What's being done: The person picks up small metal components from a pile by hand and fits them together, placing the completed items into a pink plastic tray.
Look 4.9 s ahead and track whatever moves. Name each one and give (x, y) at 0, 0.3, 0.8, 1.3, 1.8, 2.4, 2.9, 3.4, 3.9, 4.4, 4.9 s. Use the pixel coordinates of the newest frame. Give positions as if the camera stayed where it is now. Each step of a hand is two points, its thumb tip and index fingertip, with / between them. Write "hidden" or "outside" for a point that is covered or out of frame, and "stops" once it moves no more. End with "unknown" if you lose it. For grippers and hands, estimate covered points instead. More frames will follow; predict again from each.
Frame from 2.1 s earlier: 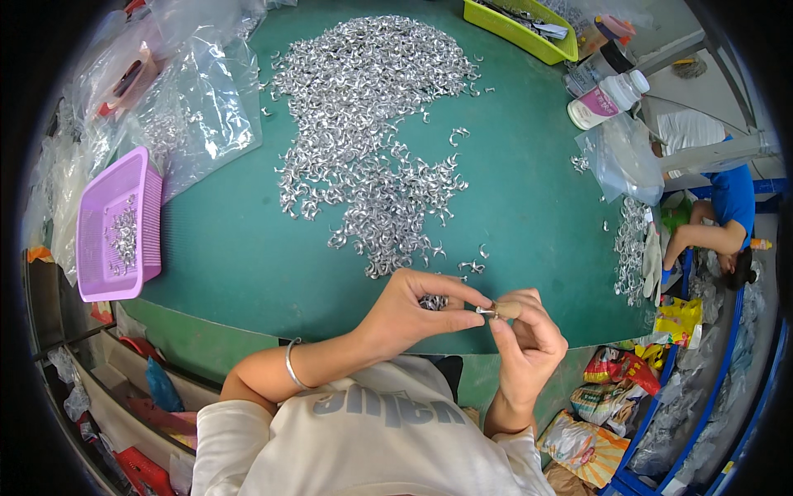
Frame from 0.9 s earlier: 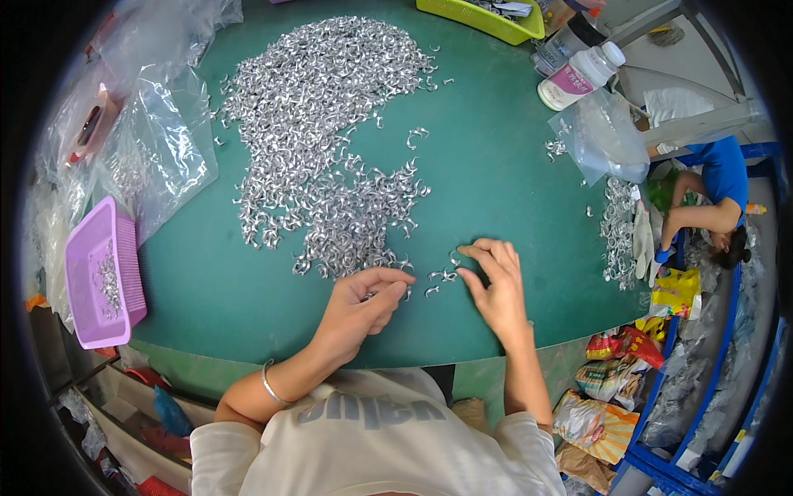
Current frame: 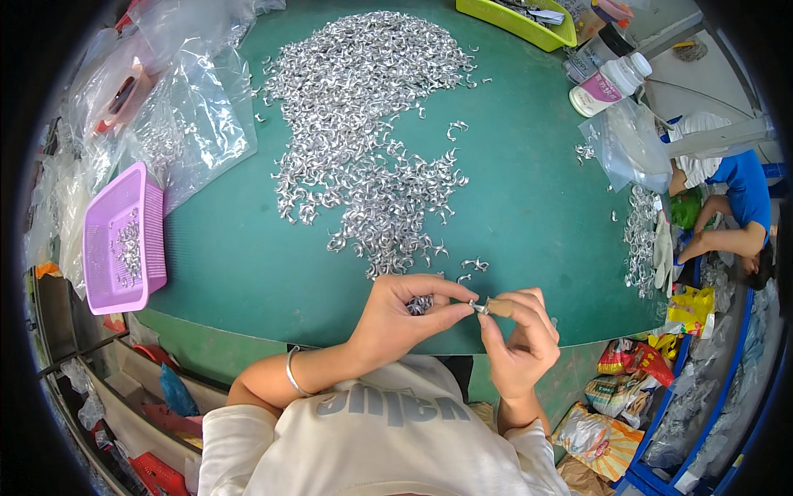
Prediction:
handful of small silver metal pieces: (420, 305) (418, 310) (410, 316) (404, 321) (409, 305) (419, 310) (418, 322) (414, 323) (411, 328) (407, 326) (403, 330)
small curved silver metal piece: (467, 263) (467, 263) (467, 263) (465, 268) (461, 304) (462, 314) (471, 318) (463, 320) (466, 332) (460, 334) (457, 338)
left hand: (463, 312)/(470, 298) (454, 308)/(457, 295) (123, 246)/(117, 239) (430, 315)/(436, 304) (451, 306)/(456, 291) (457, 312)/(468, 309) (462, 327)/(464, 317) (457, 326)/(466, 312) (455, 335)/(465, 319) stops
right hand: (479, 315)/(494, 304) (475, 321)/(487, 302) (491, 271)/(494, 262) (471, 271)/(476, 260) (461, 311)/(472, 299) (470, 319)/(483, 306) (488, 314)/(473, 306) (480, 317)/(464, 309) (466, 330)/(479, 315) (464, 329)/(486, 326) (464, 337)/(475, 335)

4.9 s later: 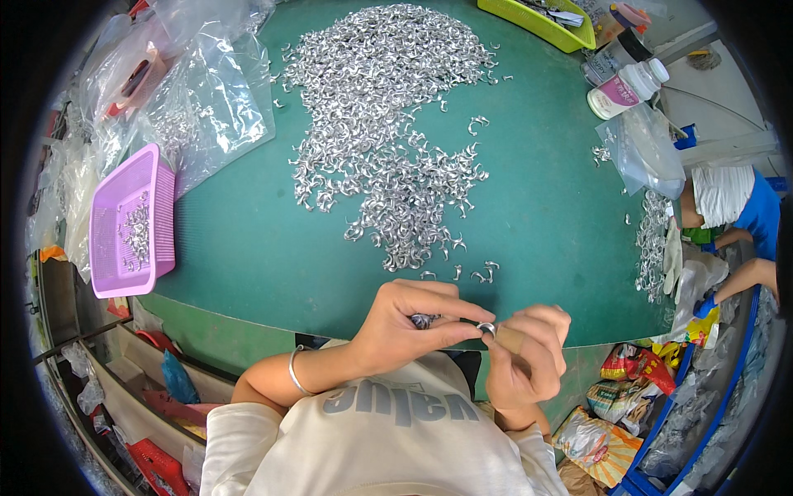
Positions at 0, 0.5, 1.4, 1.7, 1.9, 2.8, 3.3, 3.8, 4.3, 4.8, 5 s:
handful of small silver metal pieces: (421, 321) (417, 295) (435, 296) (437, 299) (437, 298) (437, 297) (438, 297) (433, 304) (431, 314) (426, 324) (426, 326)
small curved silver metal piece: (492, 265) (492, 265) (491, 303) (495, 305) (495, 304) hidden hidden hidden hidden hidden hidden
small curved silver metal piece: hidden hidden (490, 277) (490, 277) (490, 277) (490, 277) (483, 306) (486, 316) (486, 319) (485, 331) (484, 331)
left hand: (471, 332)/(486, 317) (426, 277)/(444, 283) (476, 305)/(481, 295) (478, 309)/(487, 298) (479, 307)/(488, 297) (438, 254)/(450, 262) (472, 308)/(479, 294) (473, 313)/(478, 305) (473, 329)/(476, 319) (469, 337)/(476, 327) (467, 339)/(474, 329)
right hand: (482, 331)/(494, 329) (512, 279)/(512, 261) (483, 314)/(497, 299) (487, 315)/(504, 301) (487, 313)/(502, 299) (499, 293)/(502, 272) (487, 306)/(492, 289) (482, 323)/(494, 306) (482, 329)/(487, 310) (480, 338)/(486, 323) (480, 339)/(484, 323)

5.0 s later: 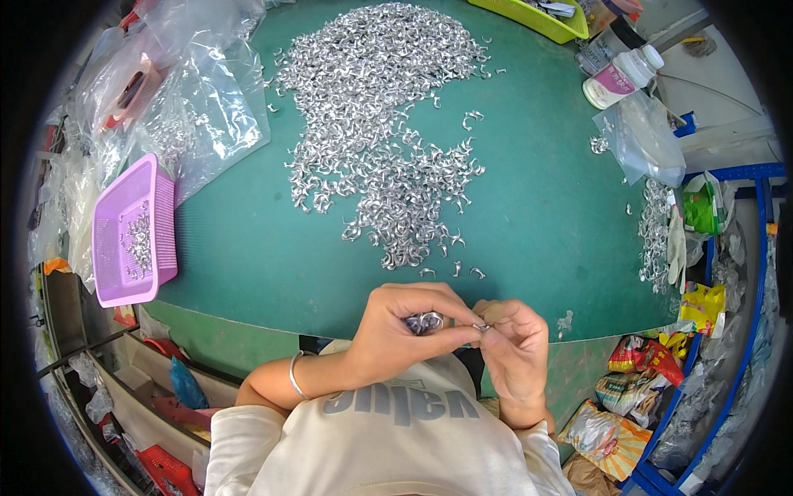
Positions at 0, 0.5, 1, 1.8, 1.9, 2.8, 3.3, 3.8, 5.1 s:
handful of small silver metal pieces: (424, 324) (328, 278) (357, 291) (400, 310) (400, 312) (405, 313) (406, 313) hidden (395, 316)
small curved silver metal piece: (482, 327) (387, 265) hidden hidden hidden hidden hidden hidden hidden
small curved silver metal piece: (478, 272) (478, 272) (478, 272) (460, 315) (461, 317) (464, 323) (462, 323) (458, 319) (451, 322)
left hand: (467, 336)/(473, 325) (359, 268)/(359, 260) (172, 233)/(172, 225) (449, 320)/(454, 304) (449, 322)/(454, 305) (447, 317)/(454, 321) (443, 317)/(455, 321) (437, 308)/(453, 320) (437, 323)/(452, 312)
right hand: (479, 335)/(483, 319) (507, 298)/(516, 279) (489, 278)/(493, 268) (463, 316)/(460, 308) (463, 319)/(464, 310) (470, 320)/(467, 316) (468, 320)/(469, 314) (454, 325)/(466, 313) (447, 338)/(457, 322)

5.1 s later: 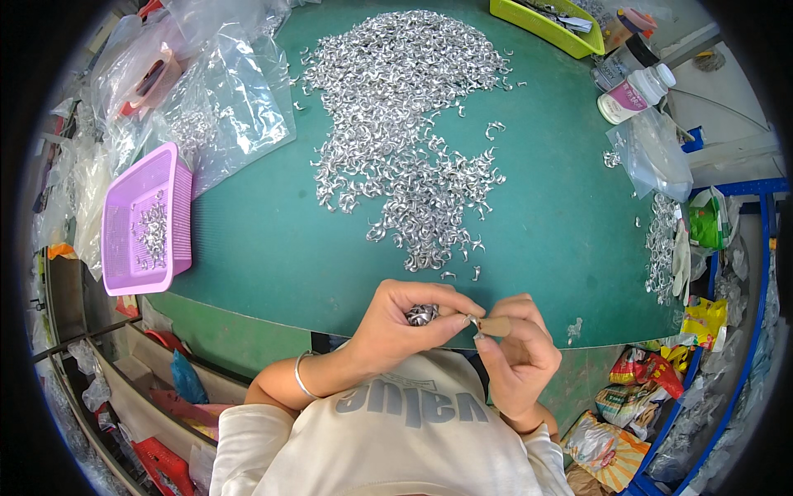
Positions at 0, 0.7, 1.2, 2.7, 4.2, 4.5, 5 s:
handful of small silver metal pieces: (421, 315) (419, 318) (417, 310) (401, 295) (423, 306) stops
small curved silver metal piece: (477, 273) (477, 273) (477, 273) hidden (477, 295) (473, 299) hidden
left hand: (461, 323)/(477, 313) (463, 325)/(473, 317) (462, 309)/(469, 304) (434, 286)/(441, 286) (466, 307)/(471, 296) (460, 290)/(467, 301) (443, 288)/(450, 291)
right hand: (470, 338)/(481, 323) (478, 333)/(486, 315) (486, 315)/(482, 297) (474, 284)/(476, 269) (482, 305)/(480, 288) (482, 304)/(485, 291) (489, 256)/(496, 242)

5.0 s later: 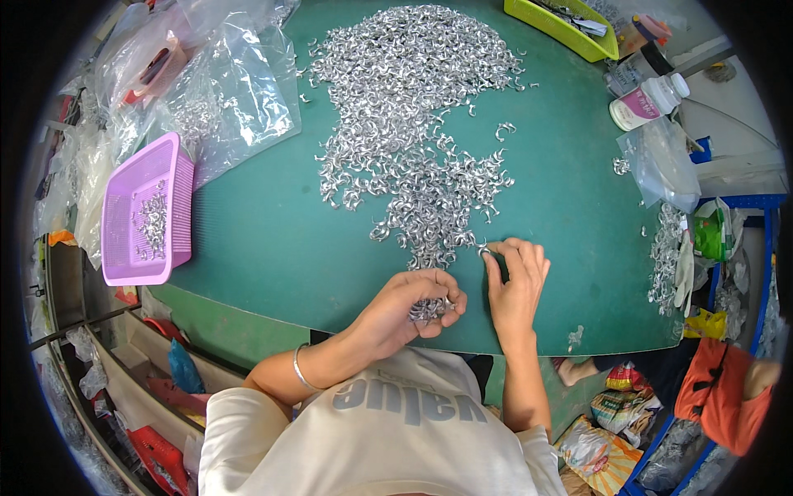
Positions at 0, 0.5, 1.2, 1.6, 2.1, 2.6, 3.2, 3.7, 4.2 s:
handful of small silver metal pieces: (430, 309) (431, 289) (433, 300) (439, 303) (431, 307) (426, 288) (429, 276) (427, 285) (431, 300)
small curved silver metal piece: (484, 249) (476, 296) (479, 306) (479, 312) (479, 308) (461, 303) hidden hidden hidden
small curved silver metal piece: hidden hidden hidden hidden hidden hidden (479, 267) (476, 280) (482, 297)
left hand: (445, 291)/(452, 295) (467, 297)/(473, 284) (465, 309)/(476, 303) (469, 311)/(480, 309) (472, 316)/(472, 308) (453, 298)/(456, 300) (462, 273)/(466, 272) (464, 284)/(463, 276) (469, 303)/(471, 295)
right hand: (493, 260)/(500, 245) (479, 304)/(488, 294) (471, 314)/(489, 300) (476, 313)/(494, 303) (488, 306)/(486, 295) (497, 283)/(501, 268) (478, 273)/(481, 266) (479, 293)/(489, 271) (495, 293)/(477, 284)

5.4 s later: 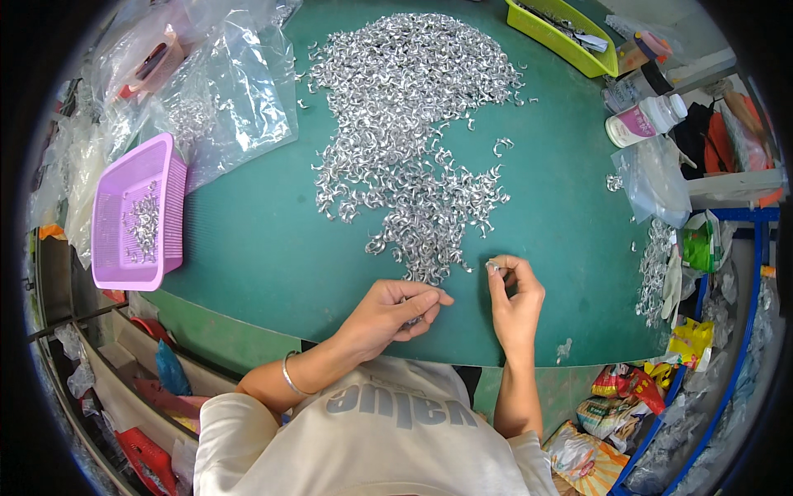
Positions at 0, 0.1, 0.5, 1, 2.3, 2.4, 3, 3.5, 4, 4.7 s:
handful of small silver metal pieces: (413, 320) (409, 296) (424, 299) (417, 317) (421, 320) (416, 320) (421, 325) (419, 307) (413, 318) (415, 319)
small curved silver metal piece: (494, 268) (487, 271) (476, 295) (470, 315) (474, 329) (470, 329) hidden hidden hidden hidden
small curved silver metal piece: (467, 268) (467, 268) (467, 268) (467, 268) (467, 268) (467, 268) (467, 268) (471, 309) (468, 322) (464, 328)
left hand: (434, 291)/(447, 304) (443, 294)/(452, 293) (461, 303)/(465, 290) (461, 322)/(465, 309) (457, 326)/(462, 324) (457, 325)/(461, 322) (436, 316)/(446, 327) (457, 314)/(460, 299) (455, 324)/(456, 312) (452, 323)/(454, 328)
right hand: (490, 270)/(491, 261) (485, 274)/(484, 267) (474, 303)/(466, 293) (477, 317)/(469, 306) (472, 330)/(475, 317) (470, 332)/(472, 318) (472, 273)/(478, 264) (480, 311)/(469, 300) (474, 323)/(466, 310) (465, 331)/(466, 323)

